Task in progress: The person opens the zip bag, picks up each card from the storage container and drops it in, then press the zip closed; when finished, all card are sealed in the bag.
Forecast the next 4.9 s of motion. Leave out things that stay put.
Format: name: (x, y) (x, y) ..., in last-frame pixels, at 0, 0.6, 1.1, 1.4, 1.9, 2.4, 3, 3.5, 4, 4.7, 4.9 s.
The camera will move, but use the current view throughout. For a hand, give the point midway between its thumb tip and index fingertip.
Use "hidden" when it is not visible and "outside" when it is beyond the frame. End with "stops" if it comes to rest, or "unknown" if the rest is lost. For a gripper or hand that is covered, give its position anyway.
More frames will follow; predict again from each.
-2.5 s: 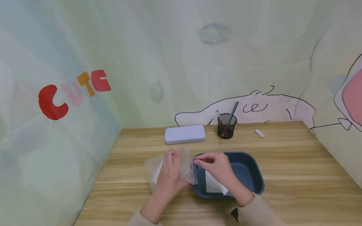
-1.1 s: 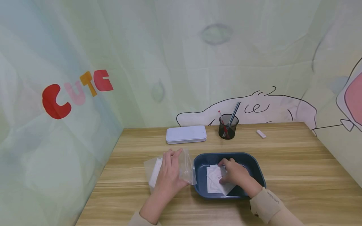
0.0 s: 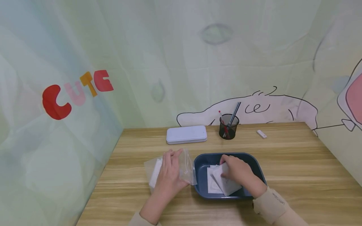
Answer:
white butterfly card: (226, 180) (220, 165) (216, 152) (209, 157) (199, 162) (192, 164) (186, 168) hidden hidden hidden hidden
right hand: (214, 169) (219, 156) (222, 151) (218, 155) (207, 161) (198, 165) (185, 171) (192, 164) (213, 166) (219, 173) (219, 174)

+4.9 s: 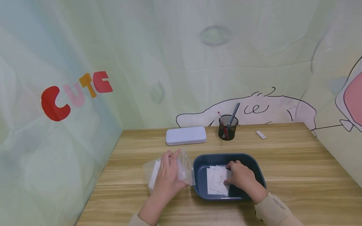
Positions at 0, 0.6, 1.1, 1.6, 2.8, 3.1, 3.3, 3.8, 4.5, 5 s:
white butterfly card: (221, 180) (221, 181) (222, 167) (216, 154) (195, 165) (191, 168) (188, 169) (188, 172) hidden hidden
right hand: (219, 175) (220, 172) (222, 158) (220, 150) (198, 161) (190, 164) (185, 165) (185, 165) (212, 172) (210, 176)

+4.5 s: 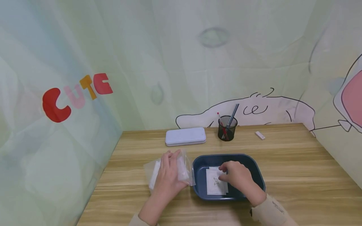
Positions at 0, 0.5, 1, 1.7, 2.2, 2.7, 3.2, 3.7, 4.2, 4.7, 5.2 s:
white butterfly card: (216, 181) (217, 180) (217, 180) (219, 176) (212, 158) (206, 161) (204, 163) (200, 164) (194, 169) (189, 172) hidden
right hand: (212, 172) (210, 177) (210, 176) (213, 166) (213, 154) (208, 158) (205, 159) (198, 163) (187, 168) (181, 169) (203, 162)

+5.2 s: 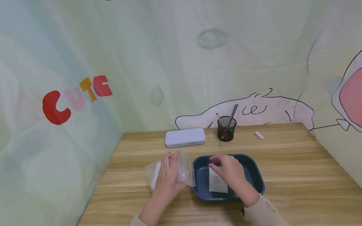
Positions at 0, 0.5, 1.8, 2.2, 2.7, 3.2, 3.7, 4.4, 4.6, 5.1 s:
clear plastic zip bag: (171, 172) (171, 172) (171, 171) (170, 171) (170, 171) (170, 171) (171, 171) (171, 171) (171, 171) (171, 165)
white butterfly card: (218, 180) (217, 179) (215, 179) (208, 159) (202, 157) (196, 163) (190, 165) (183, 169) (182, 169) hidden
left hand: (178, 167) (178, 167) (178, 166) (177, 166) (177, 166) (177, 166) (177, 166) (177, 166) (177, 166) (177, 159)
right hand: (202, 163) (210, 174) (213, 166) (211, 153) (210, 155) (204, 160) (197, 162) (183, 168) (181, 169) (184, 164)

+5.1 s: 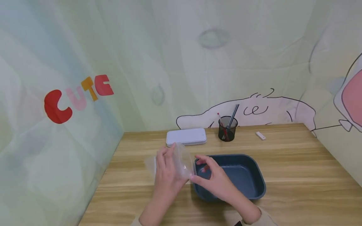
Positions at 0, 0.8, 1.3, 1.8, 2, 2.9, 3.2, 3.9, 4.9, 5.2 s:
clear plastic zip bag: (173, 164) (200, 164) (212, 169) (212, 171) (211, 168) (209, 170) (209, 167) (205, 168) (173, 162) (167, 162)
left hand: (178, 159) (185, 150) (198, 154) (202, 153) (202, 154) (199, 154) (193, 154) (180, 151) (147, 136) (143, 138)
right hand: (185, 164) (203, 155) (209, 151) (206, 154) (206, 153) (205, 154) (209, 153) (214, 153) (185, 178) (180, 181)

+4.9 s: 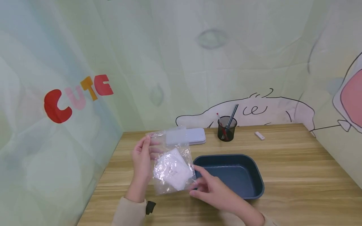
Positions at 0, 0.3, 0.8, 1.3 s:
clear plastic zip bag: (172, 162) (166, 162) (166, 169) (168, 179)
left hand: (146, 136) (143, 137) (148, 149) (150, 159)
right hand: (184, 177) (179, 181) (173, 185) (177, 191)

